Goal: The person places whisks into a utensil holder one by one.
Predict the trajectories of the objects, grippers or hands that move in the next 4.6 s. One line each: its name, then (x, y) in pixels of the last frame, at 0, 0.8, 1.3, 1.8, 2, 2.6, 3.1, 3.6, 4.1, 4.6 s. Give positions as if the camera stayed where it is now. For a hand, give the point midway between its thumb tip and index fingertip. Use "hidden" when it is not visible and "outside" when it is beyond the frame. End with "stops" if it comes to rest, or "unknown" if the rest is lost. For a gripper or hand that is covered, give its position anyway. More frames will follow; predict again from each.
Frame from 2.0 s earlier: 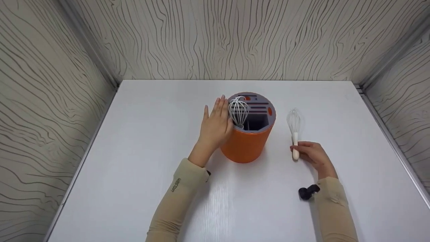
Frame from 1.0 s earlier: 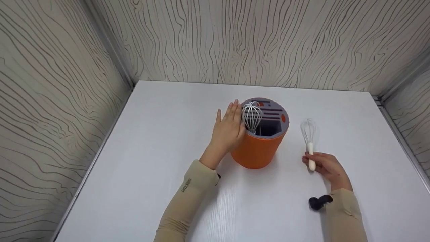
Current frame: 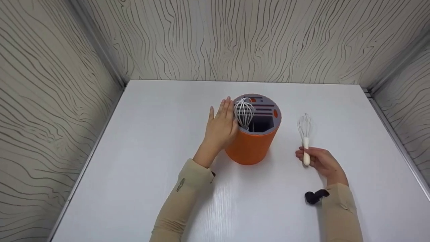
white whisk with cream handle: (306, 138) (308, 139) (309, 138) (310, 137) (311, 137) (315, 136) (316, 135) (318, 135) (319, 133) (318, 131)
right hand: (305, 155) (308, 155) (308, 155) (309, 154) (310, 153) (313, 152) stops

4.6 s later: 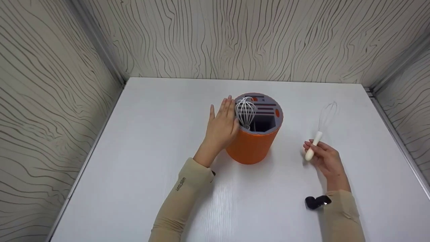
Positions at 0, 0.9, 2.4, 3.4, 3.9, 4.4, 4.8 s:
white whisk with cream handle: (320, 131) (320, 126) (321, 120) (318, 115) (312, 110) (309, 105) (302, 101)
right hand: (316, 149) (314, 145) (314, 141) (309, 136) (302, 132) (299, 127) (293, 123)

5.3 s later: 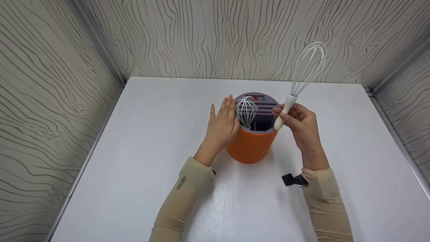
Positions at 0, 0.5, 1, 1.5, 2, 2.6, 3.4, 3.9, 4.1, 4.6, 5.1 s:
white whisk with cream handle: (294, 94) (288, 93) (285, 100) (280, 108) (277, 113) (275, 117) (272, 119) (271, 121) stops
right hand: (285, 117) (280, 114) stops

